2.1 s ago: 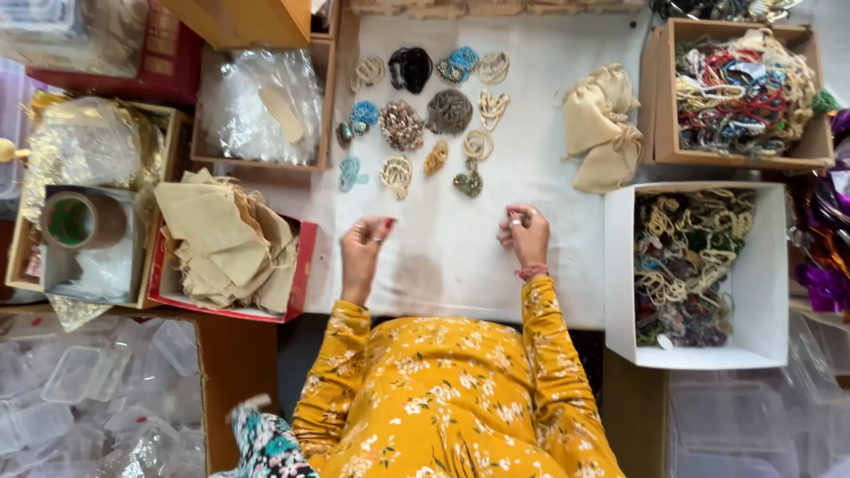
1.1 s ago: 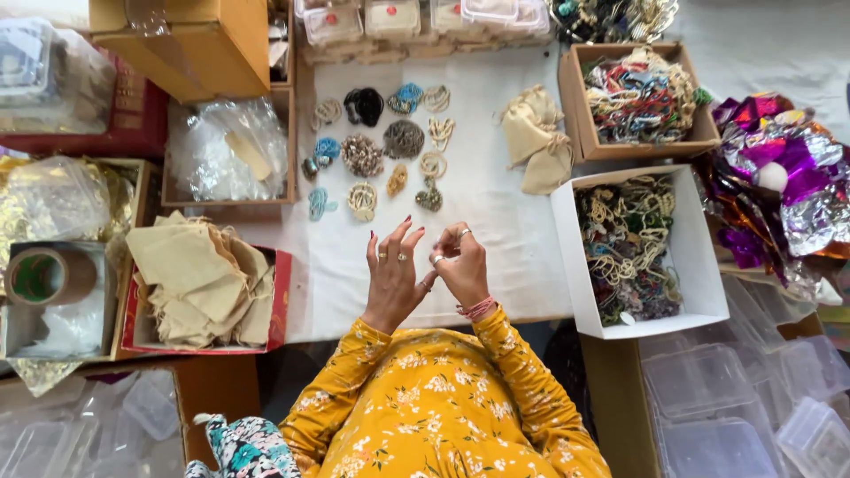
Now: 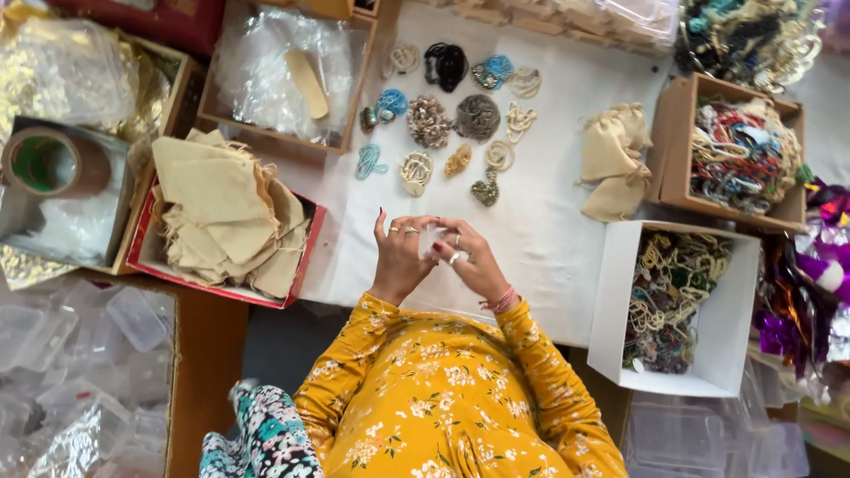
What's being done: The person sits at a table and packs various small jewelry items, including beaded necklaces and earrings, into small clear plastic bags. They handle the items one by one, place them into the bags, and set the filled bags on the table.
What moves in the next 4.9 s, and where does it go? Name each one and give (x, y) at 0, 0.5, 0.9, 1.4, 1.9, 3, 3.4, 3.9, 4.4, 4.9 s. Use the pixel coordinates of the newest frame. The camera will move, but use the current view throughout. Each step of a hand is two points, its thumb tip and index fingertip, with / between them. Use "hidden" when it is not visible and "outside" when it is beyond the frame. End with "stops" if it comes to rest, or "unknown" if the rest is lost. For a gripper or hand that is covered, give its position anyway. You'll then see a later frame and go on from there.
light blue bead strand: (369, 162) (376, 167) (455, 235) (510, 251) (528, 259) (532, 252) (504, 250) (486, 251) (487, 246) (485, 258)
small clear plastic bag: (430, 242) (381, 241) (415, 239) (480, 251) (485, 255) (489, 250) (491, 252) (487, 251) (485, 247) (488, 254)
left hand: (441, 248)/(432, 221) (409, 239)/(376, 218) (435, 249)/(410, 217) (498, 264)/(481, 236) (504, 264)/(491, 236) (517, 268)/(489, 234) (516, 269)/(493, 234) (510, 266)/(491, 235) (491, 260)/(495, 234) (485, 245)/(500, 237)
right hand: (441, 247)/(435, 248) (382, 189)/(366, 158) (454, 234)/(447, 224) (527, 263)/(534, 254) (547, 271)/(556, 263) (545, 263)/(555, 255) (512, 258)/(528, 246) (484, 280)/(492, 257) (514, 264)/(516, 253) (509, 264)/(511, 253)

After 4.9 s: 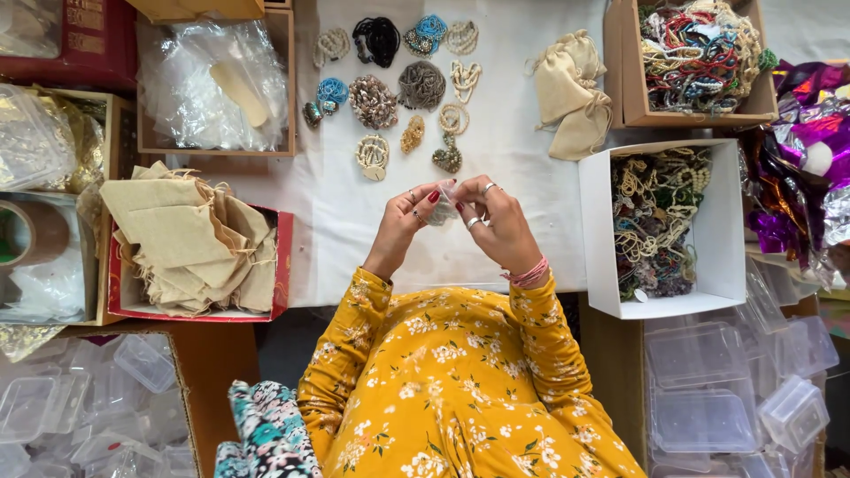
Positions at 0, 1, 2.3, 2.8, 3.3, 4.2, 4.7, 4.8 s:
light blue bead strand: (441, 210) (435, 217) (511, 188) (507, 172) stops
small clear plastic bag: (441, 204) (437, 213) (512, 182) (508, 169) stops
gold bead strand: (412, 134) (412, 134) (412, 134) (412, 134) (412, 134) (404, 116) (424, 178) (424, 179)
left hand: (434, 196)/(449, 184) (436, 199)/(439, 196) (436, 226)/(443, 207) unknown
right hand: (461, 208)/(459, 196) (452, 207)/(461, 188) (528, 175)/(533, 165) (645, 238)/(628, 192) (691, 267)/(656, 204) (423, 151)/(417, 145) (424, 156)/(411, 160) (422, 158)/(416, 167)

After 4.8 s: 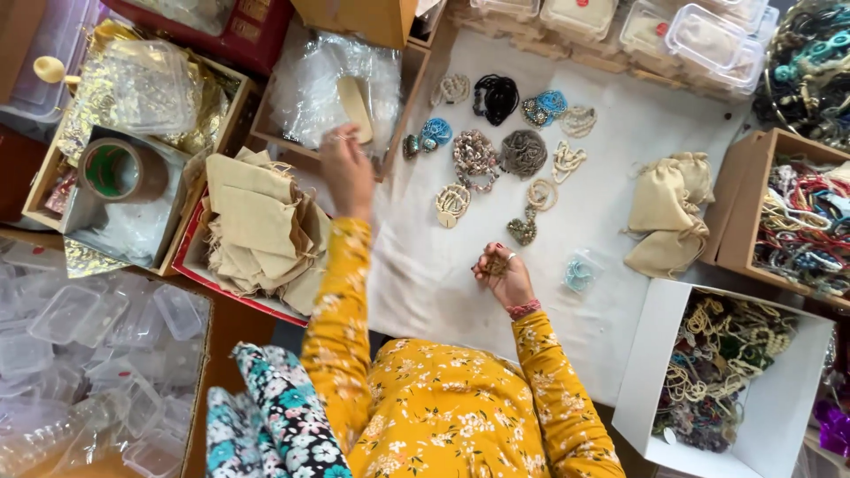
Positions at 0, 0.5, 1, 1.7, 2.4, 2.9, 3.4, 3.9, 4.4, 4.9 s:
gold bead strand: (494, 266) (493, 268) (493, 274) (500, 279) (507, 285) (515, 287) hidden hidden hidden hidden
small clear plastic bag: hidden hidden (372, 178) (476, 265) (461, 267) (474, 275) (473, 282) (488, 276) (482, 282) (487, 288)
left hand: (358, 139)/(362, 132) (363, 150)/(338, 128) (388, 175)/(377, 171) (468, 260)/(467, 243) (467, 266)/(461, 265) (477, 278)/(462, 270) (475, 288)/(474, 266) (499, 303)/(480, 256) (490, 275)/(481, 279) (487, 284)/(478, 294)
right hand: (500, 247)/(491, 253) (500, 250)/(493, 258) (500, 254)/(489, 261) (499, 278)/(490, 275) (546, 264)/(500, 255) (533, 268)/(511, 263) (487, 280)/(482, 278) (502, 271)/(503, 274) (490, 283)/(495, 287) (492, 292)/(494, 290)

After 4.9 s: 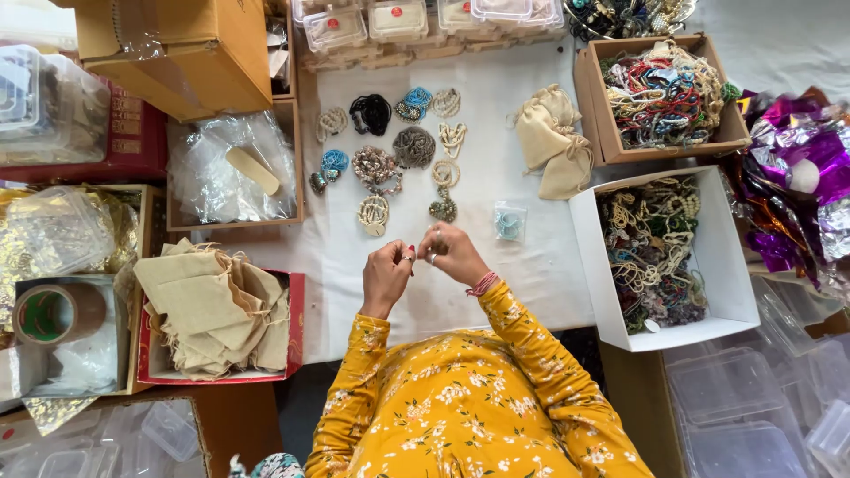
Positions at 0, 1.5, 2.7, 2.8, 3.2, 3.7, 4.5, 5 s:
gold bead strand: hidden hidden (424, 262) (424, 261) (419, 265) (417, 263) (415, 258) (421, 245)
left hand: (412, 248)/(410, 261) (432, 262)/(406, 240) (441, 271)/(423, 247) (441, 270)/(422, 246) (440, 268)/(421, 246) (434, 262)/(417, 242) (438, 260)/(414, 232) (417, 249)/(415, 241)
right hand: (423, 255)/(423, 252) (445, 238)/(430, 223) (446, 256)/(429, 238) (446, 255)/(427, 240) (426, 255)/(427, 246) (431, 259)/(426, 248) (429, 251)/(431, 247) (437, 241)/(437, 233)

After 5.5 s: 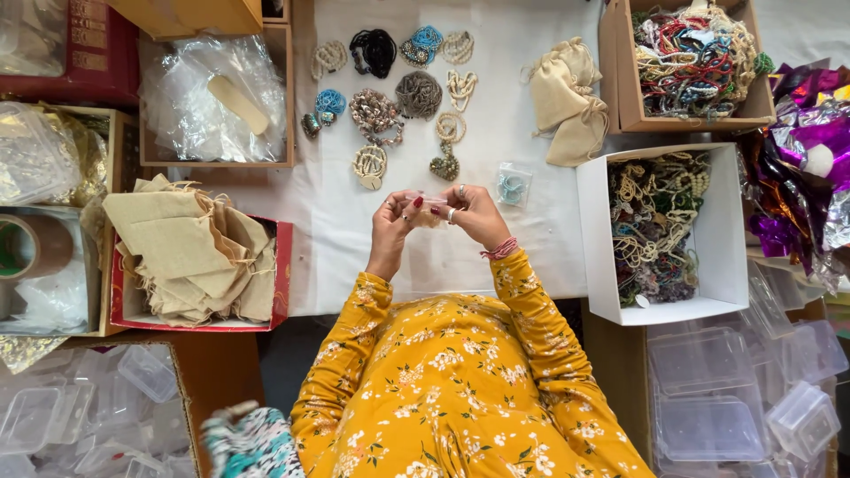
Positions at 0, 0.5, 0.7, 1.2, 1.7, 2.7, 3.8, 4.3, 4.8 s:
gold bead strand: (426, 216) (435, 216) (434, 216) (423, 213) (427, 215) (516, 149) (512, 143) stops
small clear plastic bag: (428, 211) (432, 211) (432, 209) (424, 207) (427, 211) (517, 146) stops
left hand: (417, 202)/(417, 196) (423, 205)/(425, 201) (426, 212)/(428, 206) (409, 201)/(418, 207) (414, 206)/(406, 190) (401, 207)/(410, 211) (398, 216)/(406, 217) (404, 218)/(413, 217) (394, 225)/(402, 221)
right hand: (437, 207)/(437, 205) (441, 192)/(441, 196) (442, 195)/(445, 182) (437, 208)/(431, 192) (441, 206)/(434, 198) (531, 138)/(531, 131) (517, 189)/(528, 169) (493, 218)/(517, 191) (491, 207)/(512, 176)

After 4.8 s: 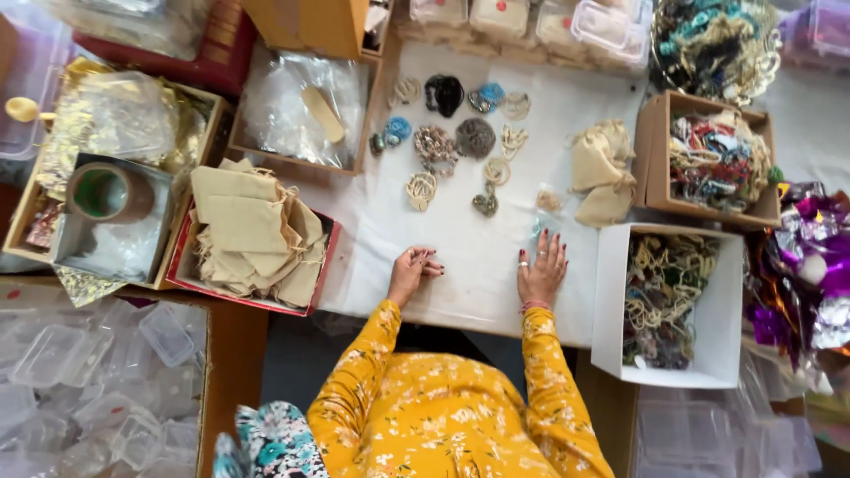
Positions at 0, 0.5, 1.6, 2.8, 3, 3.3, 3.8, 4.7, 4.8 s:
small clear plastic bag: hidden hidden hidden (399, 191) (445, 222) (462, 245) (467, 249) (478, 253) (477, 256)
left hand: (426, 251)/(434, 249) (337, 159)/(342, 157) (342, 123)/(341, 98) (402, 195)/(392, 174) (449, 222)/(449, 214) (454, 239)/(460, 232) (461, 251)/(461, 237) (452, 247)/(461, 228) (466, 255)/(473, 246)
right hand: (521, 252)/(547, 228) (520, 254)/(544, 230) (523, 252)/(548, 230) (483, 243)/(521, 217) (442, 258)/(462, 230) (460, 263)/(469, 245) (490, 253)/(486, 251) stops

